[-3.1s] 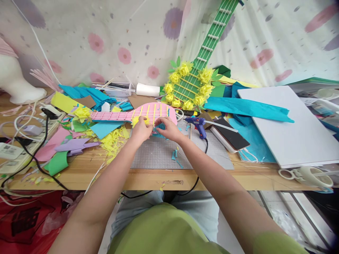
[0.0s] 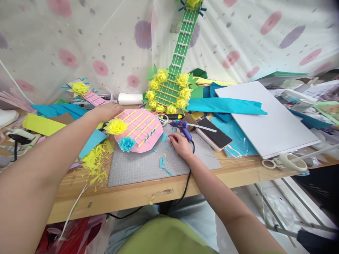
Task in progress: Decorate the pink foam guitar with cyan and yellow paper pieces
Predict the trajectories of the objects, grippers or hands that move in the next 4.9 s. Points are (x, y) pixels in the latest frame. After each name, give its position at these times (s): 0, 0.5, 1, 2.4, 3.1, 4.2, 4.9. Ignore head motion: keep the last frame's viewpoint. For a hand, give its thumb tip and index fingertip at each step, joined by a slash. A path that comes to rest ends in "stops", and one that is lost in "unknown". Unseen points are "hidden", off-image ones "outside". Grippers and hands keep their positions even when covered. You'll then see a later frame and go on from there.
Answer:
pink foam guitar: (126, 120) (132, 118) (130, 115) (139, 117) stops
left hand: (115, 112)/(121, 109) (122, 109)/(131, 105) (124, 102)/(135, 100) (128, 138)/(127, 129) (127, 130)/(126, 129) (130, 142)/(132, 144) (133, 141)/(131, 138)
right hand: (170, 137)/(168, 137) (167, 133)/(167, 131) (155, 127)/(157, 133) (160, 129)/(162, 136) (165, 132)/(165, 133) (178, 127)/(180, 128) (176, 128)/(178, 130)

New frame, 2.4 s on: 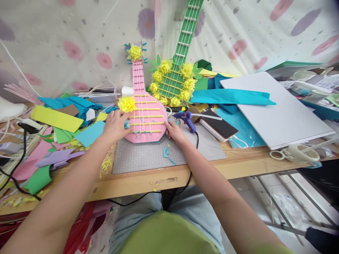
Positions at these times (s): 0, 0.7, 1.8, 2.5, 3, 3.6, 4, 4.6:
purple hot glue gun: (186, 117) (186, 117) (186, 114) (185, 115) (180, 115) (164, 125) (160, 127) (160, 128)
left hand: (131, 128)/(131, 120) (131, 120)/(130, 119) (134, 130)/(135, 133) (136, 130)/(134, 127) (134, 132)/(133, 126) (138, 131)/(124, 123) (138, 130)/(126, 125) (139, 131)/(128, 125)
right hand: (163, 120)/(165, 127) (168, 122)/(168, 124) (182, 118)/(184, 119) (180, 118)/(182, 121) (175, 120)/(178, 121) (159, 131)/(159, 127) (156, 134)/(157, 130) (155, 134)/(157, 131)

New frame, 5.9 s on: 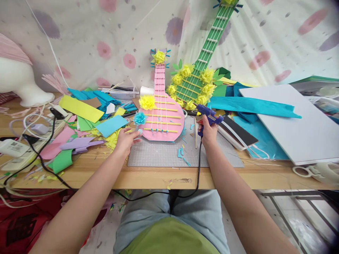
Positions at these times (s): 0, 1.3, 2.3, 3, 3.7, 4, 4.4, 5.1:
left hand: (140, 132)/(131, 129) (141, 127)/(138, 128) (139, 124)/(138, 125) (138, 127)/(137, 125) (138, 128)/(137, 126) (149, 129)/(144, 121) (186, 135)/(188, 134) (177, 133)/(184, 127)

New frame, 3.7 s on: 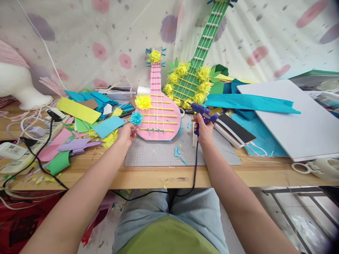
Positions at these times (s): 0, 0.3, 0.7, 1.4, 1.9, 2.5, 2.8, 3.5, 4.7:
purple hot glue gun: (202, 111) (203, 112) (206, 112) (209, 112) (211, 112) (211, 112) (211, 112) (209, 112) (206, 112)
bunch of cyan paper pieces: (181, 131) (181, 131) (181, 131) (181, 131) (181, 126) (182, 121) (182, 118) (163, 113) (164, 113)
left hand: (135, 128)/(133, 126) (145, 128)/(140, 121) (183, 134)/(185, 132) (174, 132)/(181, 125) (177, 128)/(183, 129) (180, 129)/(181, 133) (179, 119)/(184, 119) (158, 115)/(165, 111) (160, 114)/(162, 109)
right hand: (198, 114)/(196, 120) (199, 113)/(197, 120) (201, 113)/(199, 120) (205, 111)/(202, 118) (206, 111)/(205, 117) (206, 111)/(205, 118) (206, 111)/(204, 118) (205, 112)/(202, 119) (201, 113)/(198, 120)

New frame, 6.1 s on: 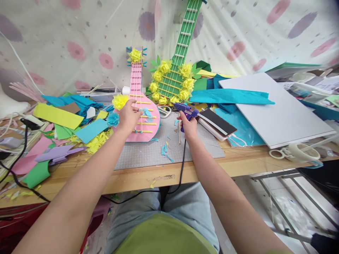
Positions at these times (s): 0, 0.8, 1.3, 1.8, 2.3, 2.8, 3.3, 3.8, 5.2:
purple hot glue gun: (186, 111) (177, 121) (176, 122) (174, 123) (174, 122) (173, 123) (182, 114) stops
small cyan paper leaf: (140, 111) (156, 131) (155, 131) (155, 131) (155, 132) (155, 132) (156, 132) (114, 135) (115, 131)
left hand: (142, 113)/(137, 102) (155, 132)/(144, 121) (154, 133)/(141, 125) (155, 133)/(141, 125) (155, 133)/(141, 125) (155, 133)/(142, 125) (156, 132)/(142, 124) (114, 135)/(101, 138) (115, 129)/(109, 127)
right hand: (181, 112)/(179, 119) (173, 127)/(179, 131) (173, 128)/(179, 132) (172, 128)/(179, 133) (171, 129)/(178, 133) (170, 129)/(177, 133) (178, 117)/(180, 124) stops

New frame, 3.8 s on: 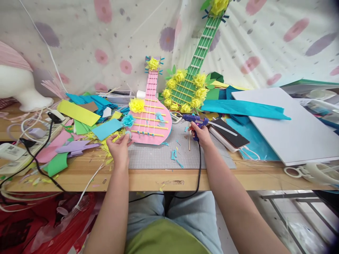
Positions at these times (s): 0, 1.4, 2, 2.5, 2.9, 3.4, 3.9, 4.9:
left hand: (128, 134)/(116, 136) (129, 128)/(122, 126) (129, 128)/(123, 124) (126, 129)/(122, 123) (123, 129)/(125, 125) (124, 129)/(127, 125) (137, 120)/(135, 113) (162, 124)/(163, 125)

